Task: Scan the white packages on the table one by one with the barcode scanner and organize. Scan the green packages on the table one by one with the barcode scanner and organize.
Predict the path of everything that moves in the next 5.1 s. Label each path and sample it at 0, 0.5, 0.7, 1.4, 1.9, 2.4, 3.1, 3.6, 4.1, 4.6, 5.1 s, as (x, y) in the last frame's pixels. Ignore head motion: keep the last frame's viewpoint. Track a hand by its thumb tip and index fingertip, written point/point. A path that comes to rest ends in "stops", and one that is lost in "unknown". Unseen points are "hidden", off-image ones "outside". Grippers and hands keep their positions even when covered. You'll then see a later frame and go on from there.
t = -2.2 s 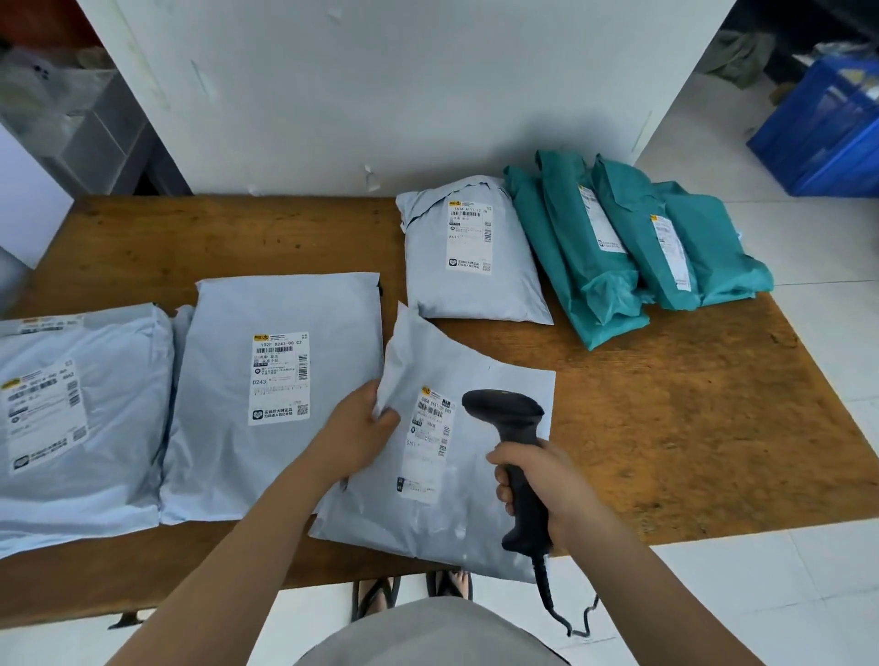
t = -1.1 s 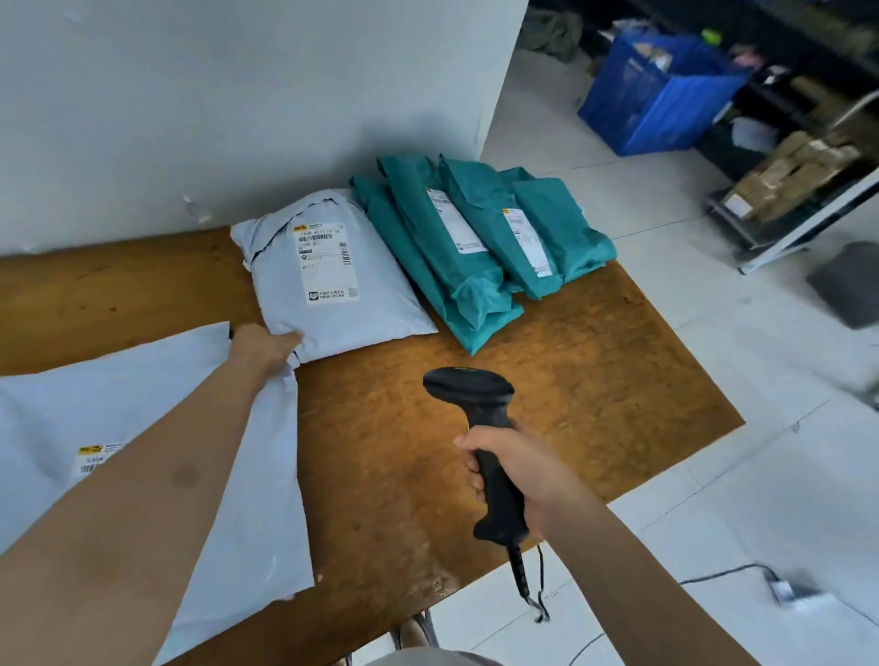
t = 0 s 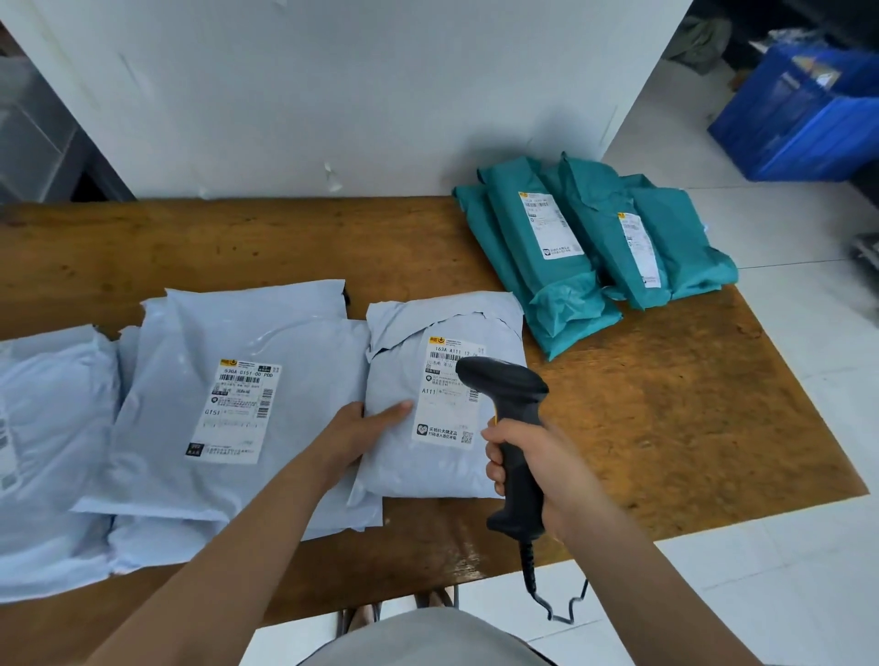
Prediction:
black barcode scanner: (518, 439) (527, 433) (498, 429) (611, 375) (759, 354) (671, 398) (624, 389) (628, 391) stops
puffy white package: (439, 395) (346, 385) (231, 397) (286, 383) stops
long green package: (544, 244) (544, 244) (544, 244) (544, 244) (565, 242) (531, 372) (531, 378) (527, 378) (525, 378) (523, 379) (434, 404)
left hand: (415, 400)/(397, 413) (301, 415)/(290, 380) (201, 401)/(185, 392) (476, 293)/(463, 263) (558, 288)/(558, 296) (530, 433)/(503, 422) (532, 427)/(497, 384) (518, 420)/(498, 384) (509, 418)/(497, 383) (509, 418)/(499, 384) (408, 437)/(400, 423)
right hand: (478, 435)/(487, 433) (493, 433)/(503, 437) (463, 434)/(474, 442) (574, 367)/(589, 372) (724, 354)/(731, 352) (639, 405)/(649, 406) (595, 399)/(605, 395) (604, 401)/(611, 398) stops

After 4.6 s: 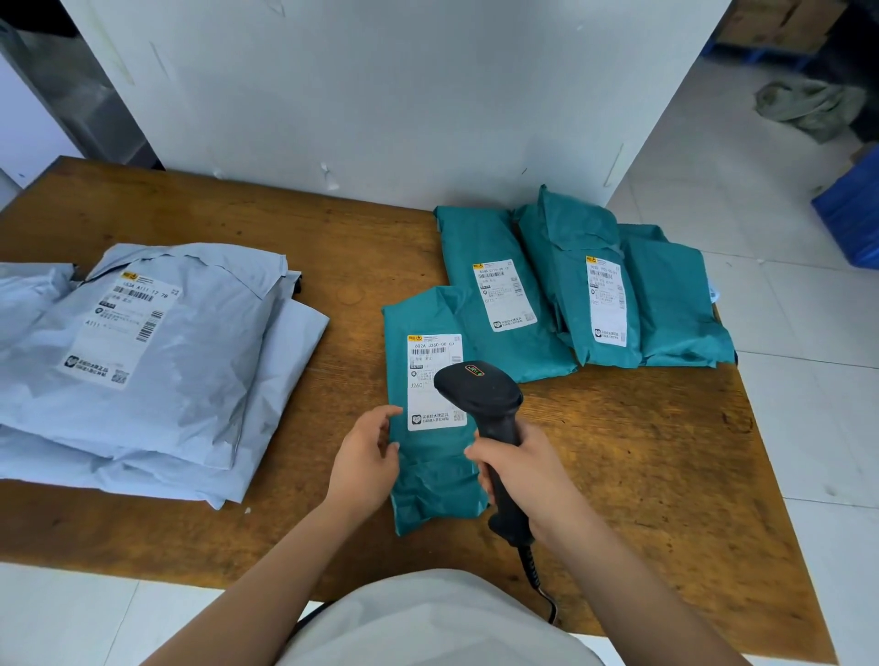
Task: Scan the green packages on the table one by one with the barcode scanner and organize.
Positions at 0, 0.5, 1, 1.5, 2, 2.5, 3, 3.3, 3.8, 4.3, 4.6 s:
black barcode scanner: (496, 442) (502, 443) (555, 417) (606, 432) (520, 446) (535, 454) (560, 453) (587, 466) (594, 473) (581, 448) (658, 468)
long green package: (434, 406) (333, 407) (317, 389) (317, 389) (317, 389) (315, 393) (398, 366) (501, 420) (459, 415) (342, 390) (342, 390)
flat green package: (501, 294) (501, 294) (501, 294) (502, 312) (480, 395) (510, 397) (510, 397) (510, 397) (423, 383) (310, 348) (310, 348)
left hand: (395, 441)/(398, 403) (276, 429)/(282, 415) (462, 356)/(447, 367) (473, 386)/(468, 394) (439, 462)/(410, 459) (384, 409)/(354, 359) (431, 380)/(358, 314) (438, 349)/(388, 364) (409, 418)/(403, 424) (287, 282)/(292, 287) (582, 340)/(544, 354)
right hand: (466, 448)/(471, 448) (467, 447)/(474, 448) (521, 414)/(530, 414) (570, 424)/(578, 426) (492, 444)/(499, 443) (505, 452)/(511, 450) (527, 449)/(537, 451) (554, 458)/(563, 461) (558, 464)/(567, 467) (547, 443)/(557, 445) (617, 454)/(626, 454)

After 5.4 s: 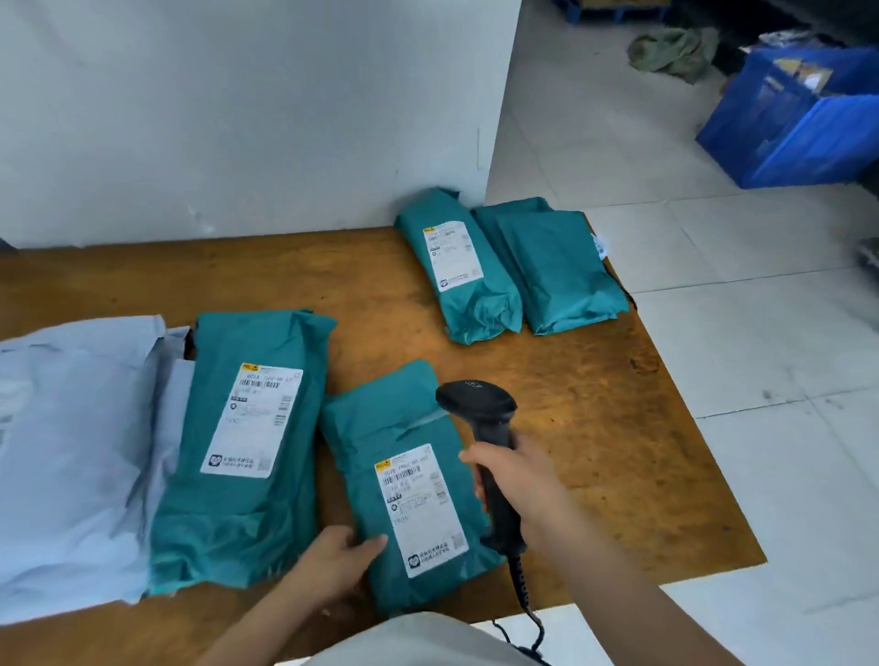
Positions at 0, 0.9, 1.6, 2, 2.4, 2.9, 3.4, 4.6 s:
black barcode scanner: (492, 457) (468, 524) (467, 524) (467, 528) (482, 459) (457, 464) (530, 412) (466, 461)
green package with taped flap: (409, 488) (402, 487) (404, 485) (402, 484) (321, 404) (260, 417) (322, 419) (169, 440)
left hand: (385, 537)/(368, 563) (385, 502)/(379, 498) (387, 500)/(375, 492) (386, 501)/(377, 490) (259, 400)/(249, 381) (159, 401)/(120, 358) (342, 425)/(269, 369) (240, 414)/(213, 395)
right hand: (461, 456)/(476, 464) (434, 530)/(435, 522) (431, 526)/(435, 523) (430, 533)/(437, 529) (449, 457)/(457, 465) (420, 461)/(426, 463) (496, 409)/(504, 411) (434, 458)/(439, 461)

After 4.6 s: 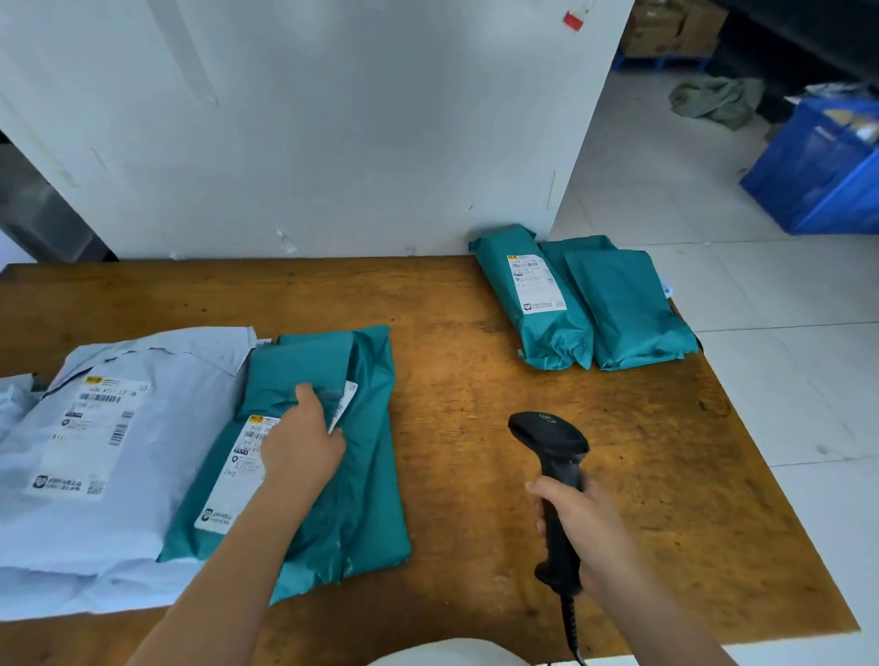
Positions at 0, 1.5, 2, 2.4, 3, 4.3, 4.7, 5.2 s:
black barcode scanner: (558, 492) (733, 451) (675, 487) (696, 488) (745, 447) (677, 496) (645, 488) (660, 498)
green package with taped flap: (261, 446) (240, 441) stops
narrow bulky green package: (534, 297) (545, 422) (548, 472) (541, 459) (409, 350) stops
short green package: (629, 308) (629, 308) (629, 308) (629, 308) (629, 308) (629, 308) (629, 308) (521, 449)
left hand: (332, 426)/(310, 406) (557, 500)/(553, 507) (555, 521)/(514, 506) (548, 457)/(543, 470) (606, 358)/(586, 325) (529, 499)/(534, 513) (491, 507)/(488, 511) (520, 471)/(516, 483)
right hand: (524, 485)/(529, 489) (691, 445)/(710, 453) (639, 486)/(644, 488) (655, 480)/(660, 489) (701, 440)/(720, 447) (639, 493)/(653, 499) (611, 491)/(615, 487) (624, 499)/(623, 497)

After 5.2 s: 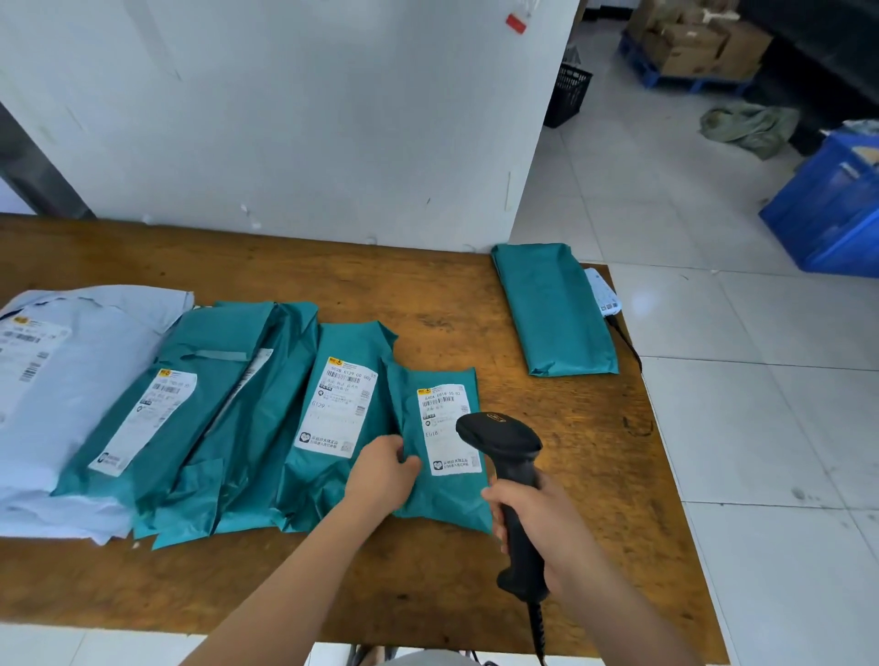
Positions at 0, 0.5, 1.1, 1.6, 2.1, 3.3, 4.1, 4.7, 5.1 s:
black barcode scanner: (515, 494) (499, 486) (614, 438) (692, 458) (585, 476) (548, 515) (557, 519) (578, 492) (549, 487)
short green package: (442, 442) (337, 421) (323, 413) stops
slim green package: (554, 309) (554, 309) (554, 309) (555, 308) (485, 449) (472, 452) (471, 453) (488, 446) (393, 380)
left hand: (408, 456)/(394, 466) (271, 428)/(257, 448) (506, 360)/(503, 372) (535, 368)/(529, 372) (476, 484)/(447, 455) (432, 514)/(419, 514) (451, 501)/(422, 487) (457, 484)/(478, 480) (349, 433)/(352, 403)
right hand: (479, 491)/(482, 490) (465, 485)/(477, 497) (572, 433)/(582, 442) (638, 456)/(652, 466) (547, 472)/(558, 477) (509, 503)/(514, 509) (518, 503)/(515, 510) (556, 478)/(560, 473) (512, 489)/(564, 473)

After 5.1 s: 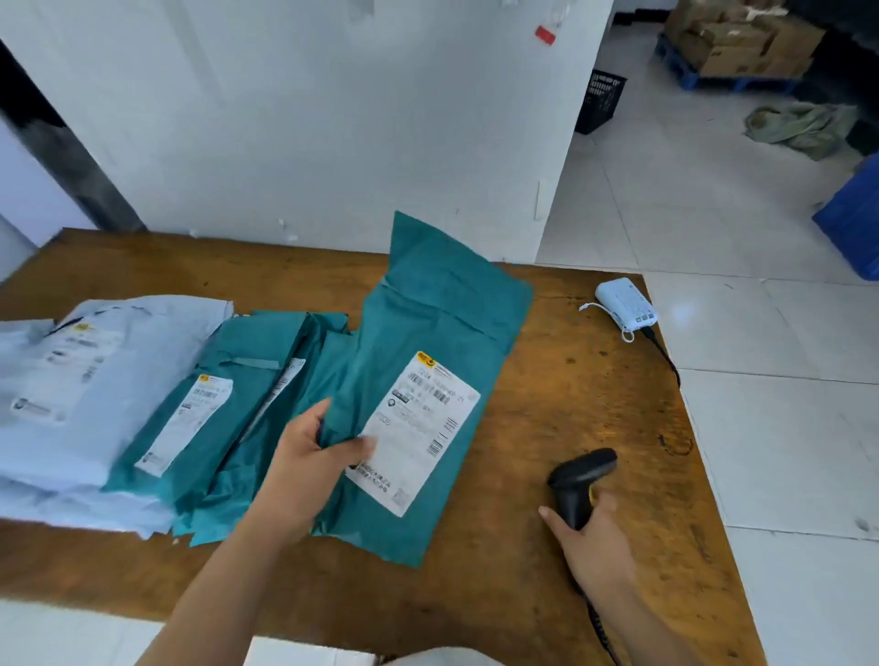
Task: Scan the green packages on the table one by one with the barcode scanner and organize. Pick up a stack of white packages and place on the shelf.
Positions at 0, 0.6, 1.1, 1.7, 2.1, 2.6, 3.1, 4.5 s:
black barcode scanner: (578, 505) (553, 480) (553, 480) (553, 480) (553, 480) hidden hidden hidden
short green package: (327, 378) (327, 378) (353, 444) (369, 450) hidden hidden hidden hidden
slim green package: (419, 391) (346, 417) (385, 422) (395, 385) (395, 385) (395, 385) (395, 385) hidden
stack of white packages: (19, 343) (19, 343) (19, 343) (19, 343) (19, 343) (19, 343) outside outside
left hand: (375, 444)/(378, 414) (355, 408)/(347, 402) (385, 406)/(355, 402) (358, 384)/(331, 378) (96, 382)/(97, 371) outside outside outside
right hand: (539, 505)/(595, 491) (413, 396)/(445, 412) (374, 411)/(394, 415) (392, 360)/(450, 344) (259, 361)/(268, 336) outside outside outside

